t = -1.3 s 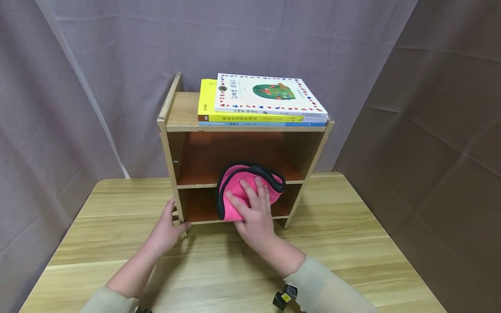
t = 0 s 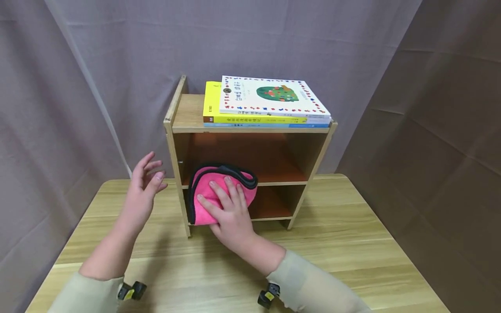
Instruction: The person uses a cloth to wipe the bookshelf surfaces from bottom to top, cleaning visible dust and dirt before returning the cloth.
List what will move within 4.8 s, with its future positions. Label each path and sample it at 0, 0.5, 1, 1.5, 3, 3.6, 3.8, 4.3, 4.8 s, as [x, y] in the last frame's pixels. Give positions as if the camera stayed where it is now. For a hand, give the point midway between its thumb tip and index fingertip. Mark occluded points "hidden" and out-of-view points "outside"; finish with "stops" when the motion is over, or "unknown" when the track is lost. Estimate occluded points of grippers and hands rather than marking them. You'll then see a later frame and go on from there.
pink cloth with black trim: [219, 192] [209, 193] [201, 197] [202, 199] [200, 217] stops
left hand: [169, 163] [174, 117] [184, 113] stops
right hand: [212, 206] [201, 208] [194, 212] [194, 213] [202, 229] [205, 227] [205, 226] [205, 228] [209, 227]

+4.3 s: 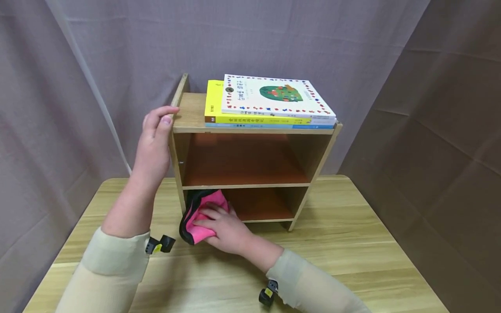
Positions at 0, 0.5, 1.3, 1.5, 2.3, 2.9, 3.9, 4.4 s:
pink cloth with black trim: [204, 215] [204, 215] [209, 214] [214, 215] [234, 214] [241, 218] [255, 217] [281, 181]
right hand: [206, 229] [210, 228] [221, 222] [226, 223] [246, 219] [257, 222] [265, 229] [288, 191]

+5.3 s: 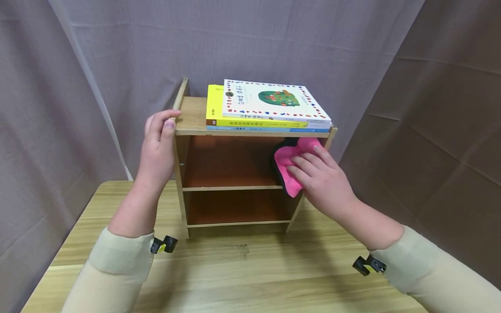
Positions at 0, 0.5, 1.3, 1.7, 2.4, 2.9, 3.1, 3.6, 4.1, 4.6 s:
pink cloth with black trim: [297, 163] [300, 163] [301, 162] [296, 164] [283, 171] [283, 172] [284, 172] [281, 172] [279, 172] [268, 172]
left hand: [187, 116] [187, 116] [187, 115] [187, 116] [187, 115] [183, 116] [179, 132] [190, 180] [197, 199] [198, 204]
right hand: [301, 174] [303, 173] [300, 169] [293, 177] [274, 180] [274, 180] [273, 180] [271, 180] [270, 180] [257, 182]

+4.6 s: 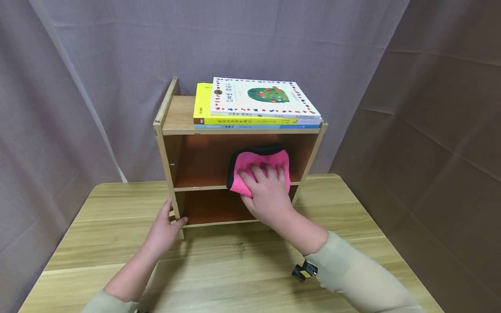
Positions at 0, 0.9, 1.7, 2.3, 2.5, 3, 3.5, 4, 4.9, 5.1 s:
pink cloth with black trim: [260, 170] [231, 173] [206, 175] [207, 172] [205, 171] [200, 171] [203, 167] [204, 165] [211, 173] [210, 174]
right hand: [249, 180] [220, 185] [195, 189] [198, 190] [198, 189] [194, 186] [201, 181] [210, 175] [222, 169] [223, 172]

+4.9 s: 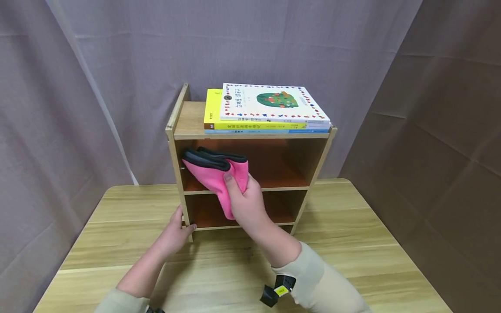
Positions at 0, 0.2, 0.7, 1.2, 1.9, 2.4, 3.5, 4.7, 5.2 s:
pink cloth with black trim: [220, 177] [219, 178] [221, 171] [203, 163] [191, 162] [196, 163] [199, 172] [220, 182] [239, 185]
right hand: [231, 173] [232, 176] [232, 170] [212, 165] [197, 162] [198, 169] [201, 184] [226, 197] [243, 197]

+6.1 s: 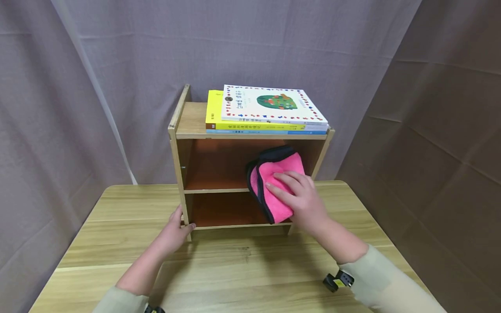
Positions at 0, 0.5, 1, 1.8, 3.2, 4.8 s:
pink cloth with black trim: [276, 183] [295, 185] [319, 174] [331, 157] [318, 174] [340, 183]
right hand: [279, 189] [296, 194] [318, 188] [327, 164] [312, 182] [346, 192]

